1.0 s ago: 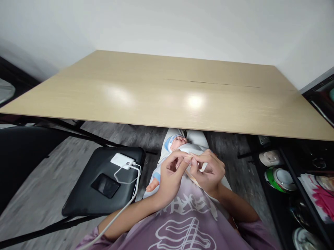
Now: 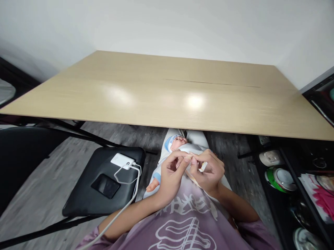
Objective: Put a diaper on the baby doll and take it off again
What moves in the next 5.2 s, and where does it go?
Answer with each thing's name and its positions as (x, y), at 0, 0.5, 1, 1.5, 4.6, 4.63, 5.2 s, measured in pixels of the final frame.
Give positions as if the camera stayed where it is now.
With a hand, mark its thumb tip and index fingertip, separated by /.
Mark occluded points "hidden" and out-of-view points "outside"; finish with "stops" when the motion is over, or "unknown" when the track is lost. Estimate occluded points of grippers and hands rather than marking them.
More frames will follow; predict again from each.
baby doll in white outfit and blue cap: (188, 149) (188, 149) (188, 149) (188, 149) (189, 157) (189, 157) (183, 158)
white diaper with orange print: (194, 180) (194, 180) (194, 180) (208, 170) (196, 129) stops
left hand: (190, 156)/(190, 161) (192, 158)/(192, 160) (183, 152)/(184, 156) (203, 166)/(205, 161) (212, 185)/(214, 176) (212, 186)/(214, 176) (212, 196)/(220, 173)
right hand: (193, 157)/(191, 160) (194, 158)/(195, 163) (197, 151)/(195, 153) (208, 156)/(207, 155) unknown

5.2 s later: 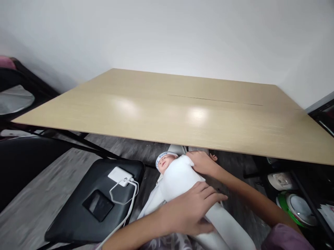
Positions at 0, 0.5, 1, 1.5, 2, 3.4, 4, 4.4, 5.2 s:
baby doll in white outfit and blue cap: (186, 183) (213, 203) (210, 155) (200, 132) (197, 111) (200, 90) stops
white diaper with orange print: (196, 149) (196, 149) (196, 149) (196, 149) (196, 149) (196, 149) (202, 168) (204, 179) (201, 166)
left hand: (219, 235)/(228, 203) (173, 190)/(162, 164) (184, 146)/(183, 139) (178, 125)/(172, 120) (179, 107)/(174, 105) (179, 97)/(177, 91) (198, 161)/(192, 163) (203, 165)/(199, 167) unknown
right hand: (193, 163)/(186, 162) (226, 165)/(223, 154) (233, 145)/(232, 141) (223, 130)/(224, 127) (219, 114)/(219, 110) (218, 110)/(222, 102) (211, 165)/(210, 166) (210, 168)/(207, 165) (213, 164)/(214, 160)

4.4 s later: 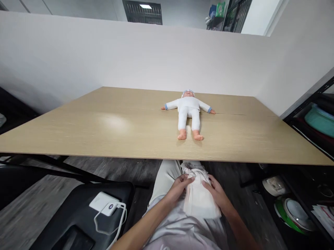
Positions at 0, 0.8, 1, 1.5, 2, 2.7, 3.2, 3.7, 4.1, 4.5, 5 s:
baby doll in white outfit and blue cap: (189, 106) (189, 106) (189, 106) (189, 106) (187, 105) (192, 95) (189, 94) (185, 98) (185, 102) (185, 102) (187, 107)
white diaper with orange print: (198, 193) (194, 179) (194, 180) (185, 160) (187, 162) (190, 148) (187, 136) (185, 124) stops
right hand: (203, 181)/(201, 178) (206, 176)/(207, 172) (205, 167)/(207, 158) (183, 156)/(182, 144) (183, 159)/(181, 145) (181, 135)/(180, 126) unknown

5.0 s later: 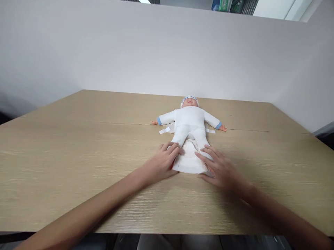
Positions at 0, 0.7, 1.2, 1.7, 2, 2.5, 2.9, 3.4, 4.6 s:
white diaper with orange print: (189, 156) (189, 133) (192, 145) (191, 153) (192, 151) (193, 149) (192, 146) stops
left hand: (181, 169)/(182, 158) (187, 116)/(184, 122) (184, 119)/(181, 119) (208, 144)/(209, 136) (208, 145)/(211, 124) (204, 137)/(204, 121) (168, 138)/(169, 135) (166, 146)/(156, 149) (177, 133)/(174, 133)
right hand: (201, 174)/(195, 155) (197, 120)/(195, 125) (215, 140)/(216, 141) (215, 145)/(222, 151) (210, 132)/(215, 139) (204, 151)/(200, 136) (206, 147)/(201, 134) (180, 134)/(190, 134) (191, 130)/(189, 128)

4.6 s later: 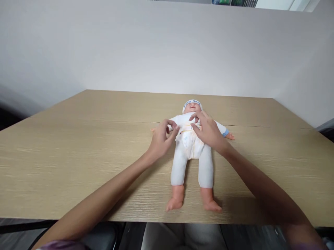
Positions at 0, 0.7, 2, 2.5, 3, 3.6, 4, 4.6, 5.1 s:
left hand: (179, 129)/(176, 130) (191, 157)/(181, 159) (186, 153)/(179, 144) (187, 153)/(186, 152) (188, 154)/(186, 150) (188, 151)/(186, 148) (187, 148)/(184, 147) (195, 131)/(193, 123) (192, 131)/(191, 121)
right hand: (192, 126)/(191, 124) (198, 158)/(201, 160) (201, 154)/(204, 151) (199, 153)/(203, 152) (200, 154)/(202, 156) (200, 155)/(202, 156) (205, 153)/(205, 155) (200, 129)/(207, 134) (201, 132)/(200, 133)

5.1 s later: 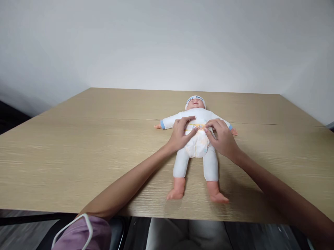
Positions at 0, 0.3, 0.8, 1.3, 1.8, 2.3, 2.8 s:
baby doll in white outfit and blue cap: (197, 122) (197, 122) (196, 122) (214, 153) outside outside outside
white diaper with orange print: (198, 142) (197, 140) (197, 140) (225, 182) outside outside outside
left hand: (196, 128)/(195, 118) (178, 116)/(180, 111) (178, 125)/(173, 120) (182, 156)/(171, 148) outside outside outside
right hand: (205, 130)/(204, 130) (218, 130)/(215, 119) (213, 123)/(213, 117) (229, 137)/(226, 122) outside outside/(211, 234) outside

